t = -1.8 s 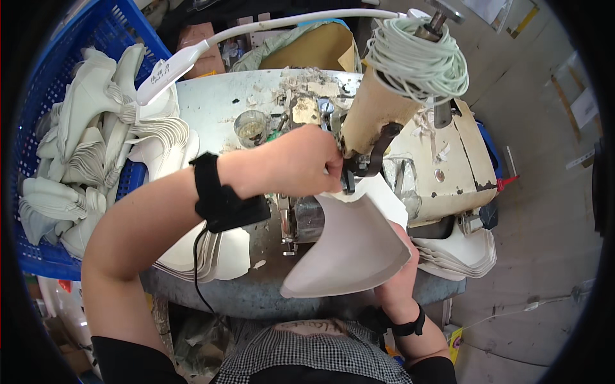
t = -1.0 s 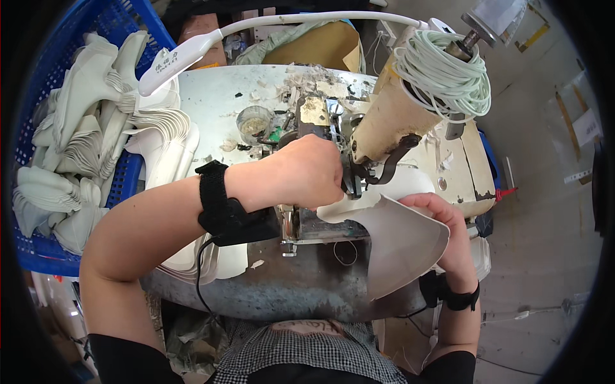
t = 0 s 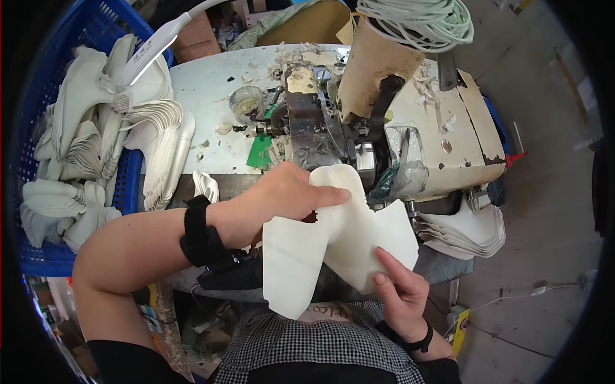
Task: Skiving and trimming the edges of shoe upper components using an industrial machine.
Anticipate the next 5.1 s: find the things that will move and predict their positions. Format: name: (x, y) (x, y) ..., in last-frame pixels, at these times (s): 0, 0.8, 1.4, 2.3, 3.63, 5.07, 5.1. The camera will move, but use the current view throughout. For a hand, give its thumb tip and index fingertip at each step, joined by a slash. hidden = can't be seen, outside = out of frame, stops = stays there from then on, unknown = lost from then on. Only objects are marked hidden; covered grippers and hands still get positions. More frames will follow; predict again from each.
white shoe upper piece: (341, 232) (350, 220) (316, 219) (310, 201) (446, 167) (381, 218) (383, 219)
left hand: (344, 194)/(329, 217) (336, 180)/(328, 201) (306, 181)/(303, 174) (322, 151)/(318, 143) (363, 240)/(330, 243) (336, 195)/(315, 205) (339, 201)/(317, 206)
right hand: (374, 278)/(376, 251) (372, 277)/(375, 248) (319, 319)/(320, 263) (283, 298)/(309, 221) (479, 232)/(469, 210) (392, 269)/(391, 247) (397, 269)/(396, 246)

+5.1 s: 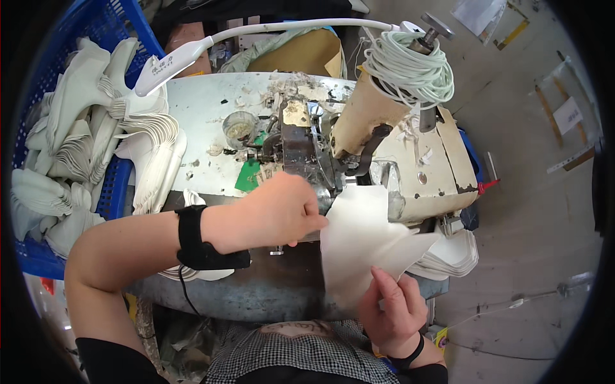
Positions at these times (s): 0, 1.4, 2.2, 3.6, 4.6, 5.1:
white shoe upper piece: (365, 242) (473, 299) (442, 253) hidden hidden hidden
white shoe upper piece: hidden hidden hidden (225, 255) (285, 283) (301, 257)
left hand: (325, 226)/(304, 230) outside (403, 265)/(428, 241) (198, 280)/(190, 259) (298, 253)/(300, 234) (296, 199)/(285, 206)
right hand: (378, 286)/(377, 265) (466, 318)/(466, 301) (413, 267)/(430, 253) (228, 267)/(231, 264) (341, 269)/(337, 253) (343, 243)/(339, 242)

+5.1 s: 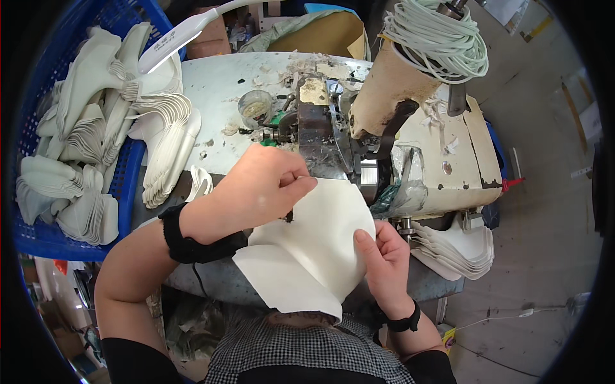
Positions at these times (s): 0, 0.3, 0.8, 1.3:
white shoe upper piece: (312, 245) (320, 234) (390, 240) (323, 254)
left hand: (310, 183)/(299, 189) (318, 174)/(306, 181) (344, 215)/(339, 205) (317, 206)/(309, 195)
right hand: (359, 233)/(355, 230) (368, 224)/(361, 223) (430, 223)/(431, 225) (340, 290)/(359, 245)

